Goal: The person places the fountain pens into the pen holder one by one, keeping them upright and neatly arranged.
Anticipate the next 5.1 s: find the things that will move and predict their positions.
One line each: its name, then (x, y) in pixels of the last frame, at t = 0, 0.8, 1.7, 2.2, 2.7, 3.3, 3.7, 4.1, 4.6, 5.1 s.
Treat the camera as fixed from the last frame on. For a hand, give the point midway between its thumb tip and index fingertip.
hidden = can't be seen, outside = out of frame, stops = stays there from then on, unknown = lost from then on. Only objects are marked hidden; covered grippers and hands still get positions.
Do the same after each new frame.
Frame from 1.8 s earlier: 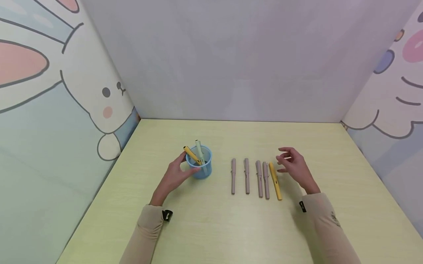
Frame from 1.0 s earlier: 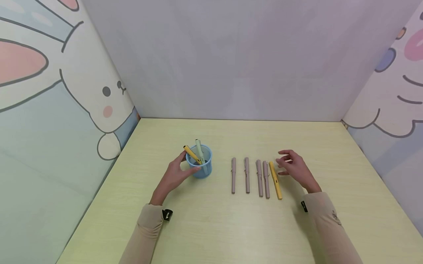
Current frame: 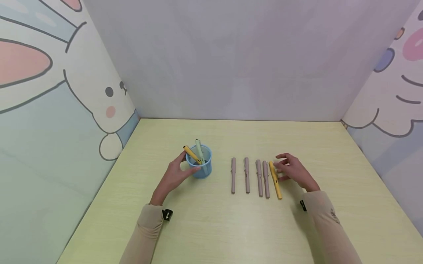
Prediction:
yellow fountain pen: (276, 180) (276, 180) (275, 181) (276, 181) (276, 178) (274, 172) (271, 168) (269, 164) (263, 159) (256, 157)
right hand: (277, 162) (275, 165) (273, 169) (275, 169) (275, 166) (275, 159) (274, 154) (273, 150) (268, 147) (260, 145)

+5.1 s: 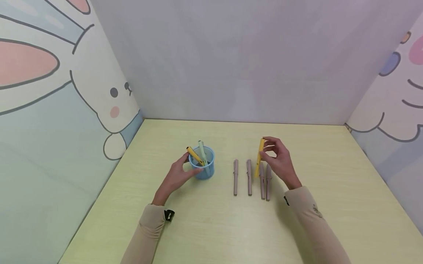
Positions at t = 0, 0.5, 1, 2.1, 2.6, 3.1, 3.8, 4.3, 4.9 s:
yellow fountain pen: (259, 158) (253, 156) (247, 154) (230, 151) (226, 150) (223, 147) (219, 145) (216, 145) (213, 148)
right hand: (264, 146) (258, 144) (251, 142) (234, 140) (230, 138) (228, 135) (225, 133) (222, 133) (216, 138)

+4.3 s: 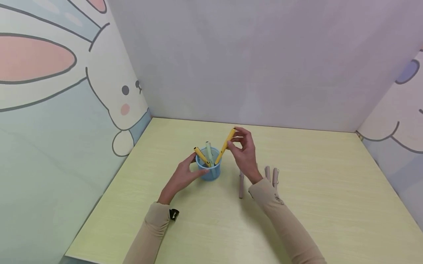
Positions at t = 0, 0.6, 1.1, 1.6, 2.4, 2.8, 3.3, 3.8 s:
yellow fountain pen: (225, 147) (221, 149) (216, 156) stops
right hand: (231, 135) (226, 140) (233, 140) (246, 141) (260, 144) (269, 146) (277, 151) (280, 154)

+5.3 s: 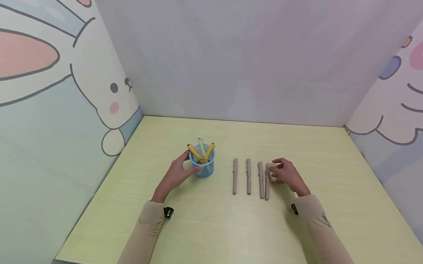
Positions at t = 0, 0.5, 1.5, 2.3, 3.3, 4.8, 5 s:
grey-mauve fountain pen: (268, 181) (268, 181) (269, 181) (268, 174) (260, 157) (232, 150) (230, 149)
right hand: (272, 166) (270, 168) (271, 169) (271, 160) (263, 147) (236, 138) (233, 137)

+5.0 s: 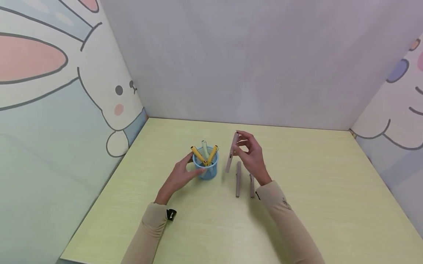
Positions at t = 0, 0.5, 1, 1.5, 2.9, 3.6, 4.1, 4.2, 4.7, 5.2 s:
grey-mauve fountain pen: (232, 152) (227, 148) (225, 145) (220, 147) (197, 156) stops
right hand: (236, 140) (233, 135) (231, 132) (226, 135) (250, 136) (263, 139) (269, 146) (269, 148) (270, 155) (268, 161)

